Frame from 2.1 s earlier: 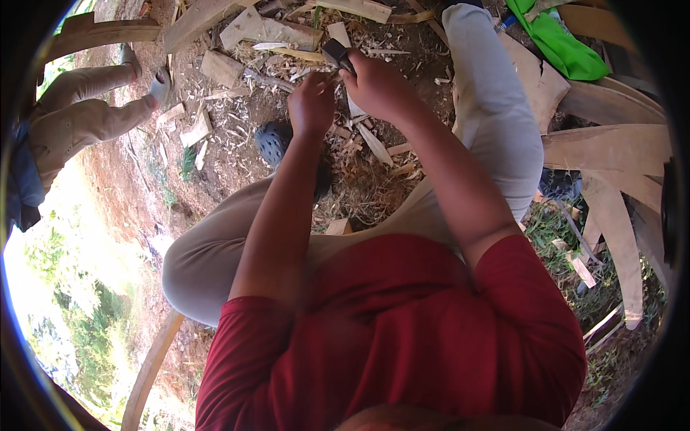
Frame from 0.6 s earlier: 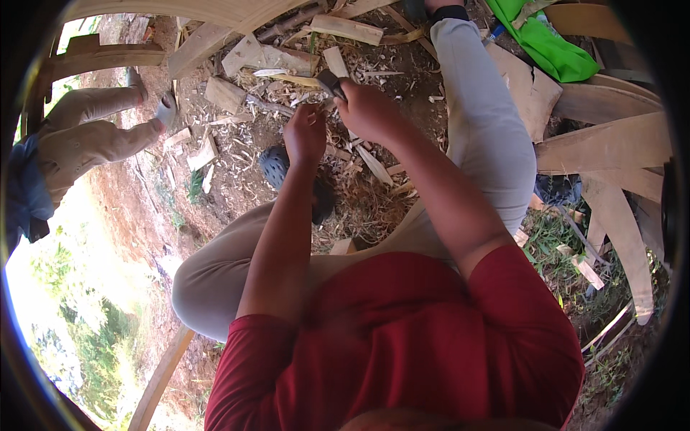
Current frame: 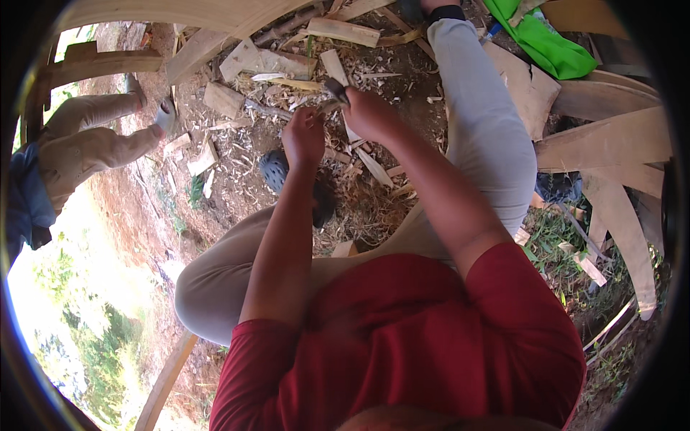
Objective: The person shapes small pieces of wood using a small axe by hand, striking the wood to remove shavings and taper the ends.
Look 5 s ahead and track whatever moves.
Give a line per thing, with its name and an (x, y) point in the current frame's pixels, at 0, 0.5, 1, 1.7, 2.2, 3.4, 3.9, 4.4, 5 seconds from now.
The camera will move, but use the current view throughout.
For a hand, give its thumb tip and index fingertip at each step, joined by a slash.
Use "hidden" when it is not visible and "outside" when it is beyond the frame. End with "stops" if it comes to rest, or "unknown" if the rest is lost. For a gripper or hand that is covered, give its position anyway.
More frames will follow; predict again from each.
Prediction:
small axe with dark head: (336, 91) (330, 80) (328, 87) (326, 81) (346, 90) (330, 87) stops

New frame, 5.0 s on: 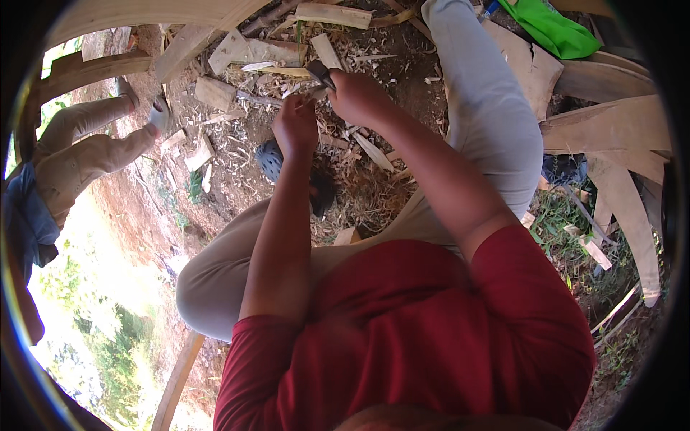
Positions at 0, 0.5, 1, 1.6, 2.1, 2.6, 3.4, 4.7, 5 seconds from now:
small axe with dark head: (320, 73) (326, 62) (325, 48) (330, 74) (344, 70) (334, 56) (316, 62) (321, 76) (319, 67)
right hand: (331, 91)/(336, 84) (335, 79)/(339, 71) (333, 66)/(339, 60) (340, 84)/(345, 80) (346, 78)/(350, 75) (341, 74)/(345, 72) (324, 79)/(333, 75) (335, 91)/(338, 85) (331, 86)/(334, 81)

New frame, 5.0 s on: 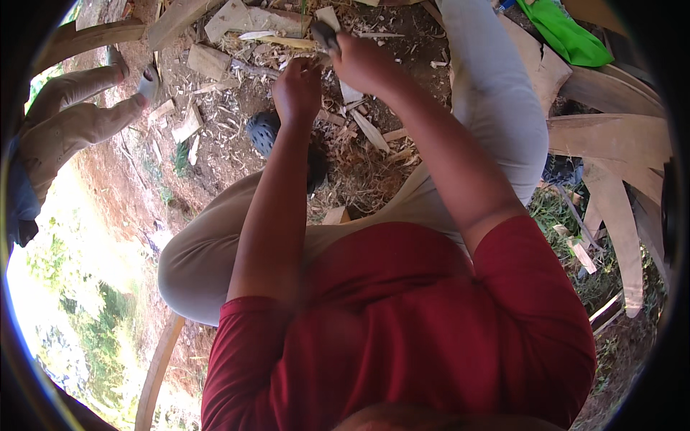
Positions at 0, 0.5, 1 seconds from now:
small axe with dark head: (326, 38) (341, 51) (352, 52)
right hand: (336, 58)/(340, 54) (355, 70)/(358, 65) (357, 63)/(360, 58)

